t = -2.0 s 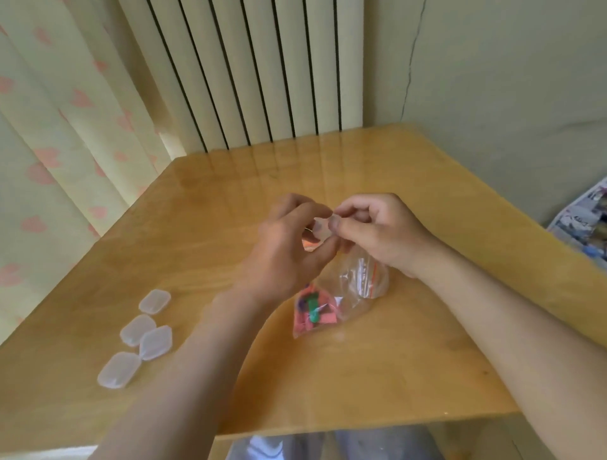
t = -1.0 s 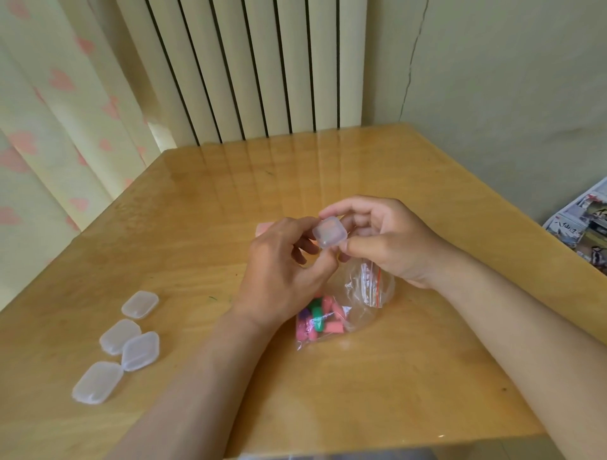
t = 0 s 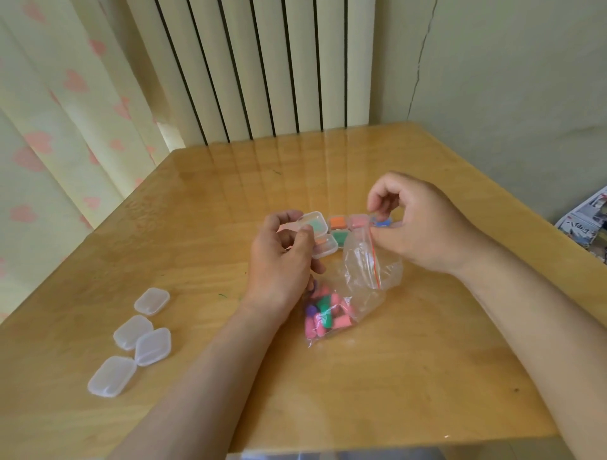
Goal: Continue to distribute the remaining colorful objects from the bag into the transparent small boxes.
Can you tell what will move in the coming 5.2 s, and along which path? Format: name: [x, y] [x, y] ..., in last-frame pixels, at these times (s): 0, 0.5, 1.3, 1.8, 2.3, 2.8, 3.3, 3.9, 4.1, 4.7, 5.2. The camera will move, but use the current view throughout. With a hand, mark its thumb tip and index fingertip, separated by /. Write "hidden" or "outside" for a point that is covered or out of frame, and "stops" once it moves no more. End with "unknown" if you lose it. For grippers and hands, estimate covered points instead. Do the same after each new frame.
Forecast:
clear zip bag of colorful earplugs: [352, 288] [351, 299] [351, 301] [351, 294] [361, 271] [361, 293] [361, 293] [361, 287] [355, 288] [349, 293] [346, 295]
small clear hinged box: [321, 240] [323, 243] [326, 246] [327, 247] [324, 245] [332, 250] [337, 251] [320, 245] stops
pink foam earplug: hidden hidden hidden [358, 284] [381, 224] [346, 228] [341, 251] [327, 245] stops
left hand: [304, 226]/[304, 219] [307, 232]/[307, 224] [311, 232]/[310, 223] [310, 233]/[310, 223] [312, 233]/[312, 224] [317, 230]/[323, 219] [336, 239]/[331, 217] [323, 242]/[316, 228] [320, 243]/[315, 231] stops
right hand: [366, 230]/[371, 215] [349, 293]/[348, 295] [347, 303]/[348, 304] [355, 286]/[362, 285] [395, 219]/[388, 228] [355, 222]/[345, 225] [346, 246]/[337, 245] [400, 241]/[395, 238] [378, 262]/[380, 250] [352, 285]/[351, 297] [344, 286]/[340, 290]

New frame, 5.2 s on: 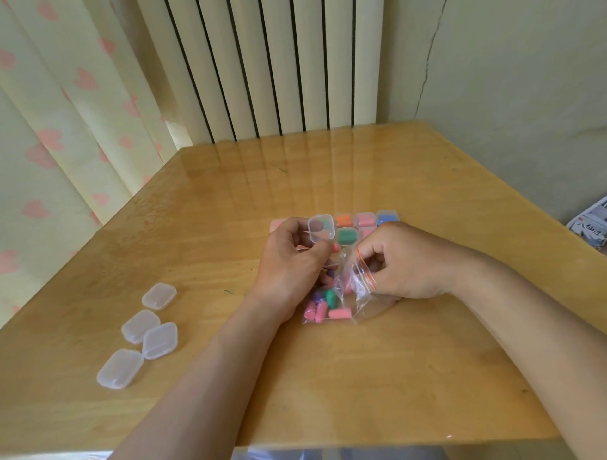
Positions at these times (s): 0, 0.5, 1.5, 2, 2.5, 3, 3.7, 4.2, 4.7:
clear zip bag of colorful earplugs: [351, 293] [365, 271] [358, 296] stops
small clear hinged box: [327, 246] [325, 244] [333, 236] [349, 234] [343, 225] [341, 232] [342, 234] [339, 231] [318, 250]
pink foam earplug: [335, 247] [332, 242] [340, 236] [347, 235] [343, 223] [341, 230] [341, 233] [328, 240] [317, 247]
pink foam earplug: hidden [384, 203] [337, 250] [350, 241] [345, 229] [343, 239] [345, 241] [331, 247] [318, 253]
pink foam earplug: [340, 313] [348, 302] [341, 304] stops
left hand: [328, 245]/[323, 232] [327, 236]/[320, 234] [340, 238]/[334, 229] [355, 259]/[348, 218] [335, 227]/[346, 219] [327, 221]/[349, 226] [328, 222]/[350, 238] [333, 230]/[338, 221] [263, 229]/[272, 221]
right hand: [349, 284]/[345, 288] [388, 205]/[380, 199] [340, 249]/[342, 227] [346, 236]/[350, 232] [350, 218]/[339, 213] [347, 226]/[339, 221] [346, 223]/[339, 224] [336, 236]/[337, 227] [318, 252]/[319, 249]

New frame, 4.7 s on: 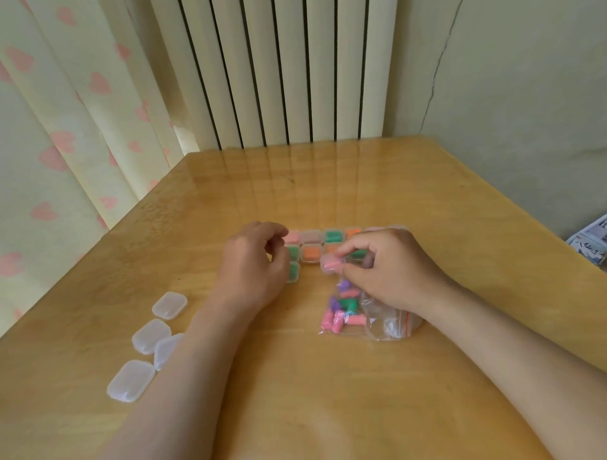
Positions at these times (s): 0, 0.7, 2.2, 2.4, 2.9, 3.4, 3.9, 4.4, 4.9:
small clear hinged box: [332, 264] [312, 270] [314, 271] [314, 271] [314, 271] [314, 271] [314, 271] hidden hidden
small clear hinged box: [170, 305] [170, 305] [235, 271] [312, 249] [354, 231] [360, 246] [344, 249] [341, 261] [350, 271]
pink foam earplug: [332, 261] [312, 267] [312, 267] hidden hidden hidden hidden hidden hidden
pink foam earplug: [332, 267] [312, 273] [312, 274] hidden hidden hidden hidden hidden hidden
left hand: [277, 240]/[286, 233] [264, 246]/[275, 238] [243, 275]/[241, 239] [323, 259]/[317, 219] [338, 231]/[337, 217] [352, 246]/[354, 246] [314, 222]/[327, 220] [332, 247]/[333, 228] [346, 256]/[347, 241]
right hand: [333, 266]/[333, 262] [324, 276]/[312, 264] [322, 268]/[323, 274] [332, 264]/[324, 272] [359, 231]/[353, 225] [353, 240]/[346, 231] [354, 265]/[340, 224] [405, 278]/[401, 274] [372, 286]/[388, 300]

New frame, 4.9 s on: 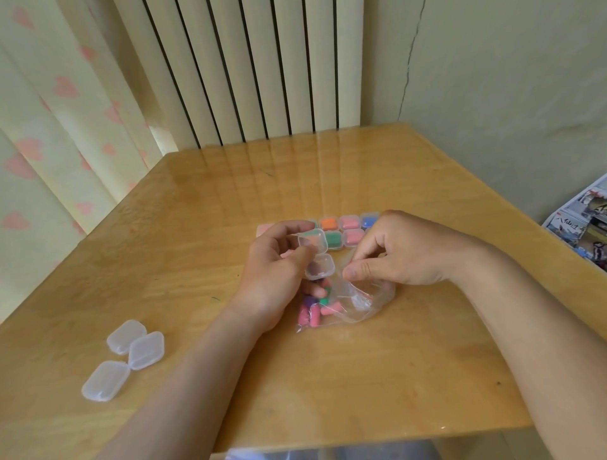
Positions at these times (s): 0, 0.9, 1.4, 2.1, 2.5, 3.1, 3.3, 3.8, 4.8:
clear zip bag of colorful earplugs: [346, 298] [351, 297] [349, 298] [348, 307] [347, 307] [347, 299] [353, 289] [354, 276] [352, 299]
small clear hinged box: [318, 259] [315, 271] [316, 272] [323, 279] [323, 280] [327, 278] [326, 277] [326, 279] [323, 255]
pink foam earplug: [332, 309] [340, 315] [342, 316] [341, 320] [342, 320] [351, 291] [354, 273] [369, 205] [327, 257]
left hand: [315, 245]/[316, 231] [305, 248]/[319, 240] [303, 247]/[318, 237] [310, 249]/[326, 240] [313, 250]/[327, 243] [316, 250]/[329, 240] [314, 250]/[329, 240] [314, 249]/[328, 241] [320, 256]/[322, 219]
right hand: [338, 272]/[354, 285] [348, 283]/[351, 289] [349, 315]/[352, 308] [349, 318]/[356, 315] [339, 322]/[349, 312] [348, 300]/[358, 288] [348, 279]/[357, 272] [385, 206]/[381, 211] [343, 245]/[338, 245]

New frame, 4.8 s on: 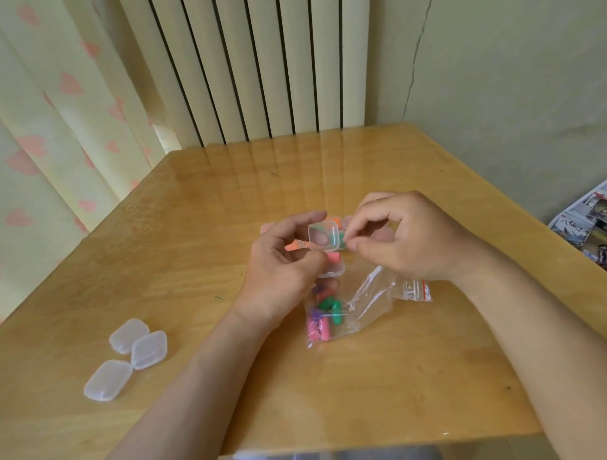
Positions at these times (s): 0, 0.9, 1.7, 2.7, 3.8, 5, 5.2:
clear zip bag of colorful earplugs: [358, 301] [339, 292] [340, 297] [338, 293] [334, 285] [336, 294] [336, 294]
small clear hinged box: [328, 255] [317, 252] [310, 250] [310, 251] [303, 248] [317, 247] [317, 248]
pink foam earplug: [333, 257] [325, 258] [318, 256] hidden [314, 253] [325, 247] [323, 247]
left hand: [325, 256]/[328, 219] [317, 258]/[319, 222] [311, 255]/[317, 220] [304, 259]/[314, 225] [308, 251]/[304, 221] [326, 251]/[314, 212] [326, 253]/[314, 211]
right hand: [348, 245]/[344, 245] [357, 260]/[372, 254] [332, 277]/[372, 294] [343, 292]/[334, 285] [352, 264]/[327, 273] [328, 260]/[330, 255] [330, 261]/[325, 256]

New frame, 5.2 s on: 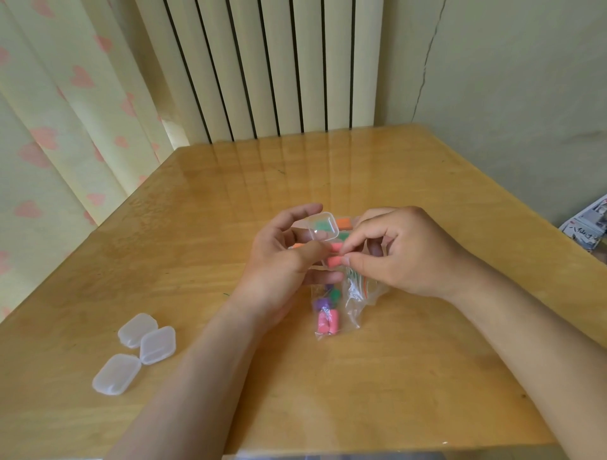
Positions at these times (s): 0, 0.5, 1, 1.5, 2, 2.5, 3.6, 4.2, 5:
clear zip bag of colorful earplugs: [347, 296] [347, 296] [347, 296] [347, 296] [347, 296] [351, 303] [360, 316] [348, 313] [348, 313]
small clear hinged box: [329, 248] [330, 245] [337, 234] [342, 236] [341, 240] [319, 224] [325, 260] stops
pink foam earplug: [336, 247] [335, 244] [338, 230] [343, 234] [342, 239] [318, 221] [325, 257] stops
pink foam earplug: [336, 261] [334, 252] [339, 236] [344, 238] [343, 245] [320, 226] [325, 263] stops
left hand: [339, 253]/[327, 210] [332, 246]/[325, 208] [341, 239]/[340, 215] [340, 243]/[340, 232] [335, 244]/[337, 234] [317, 229]/[313, 222] [316, 267]/[329, 255] [288, 257]/[302, 246] [172, 341]/[193, 302]
right hand: [342, 261]/[337, 256] [340, 260]/[338, 242] [344, 233]/[342, 223] [346, 241]/[339, 233] [342, 243]/[340, 237] [342, 249]/[334, 236] [339, 270]/[335, 274] [349, 252]/[335, 257] [328, 276]/[317, 284]

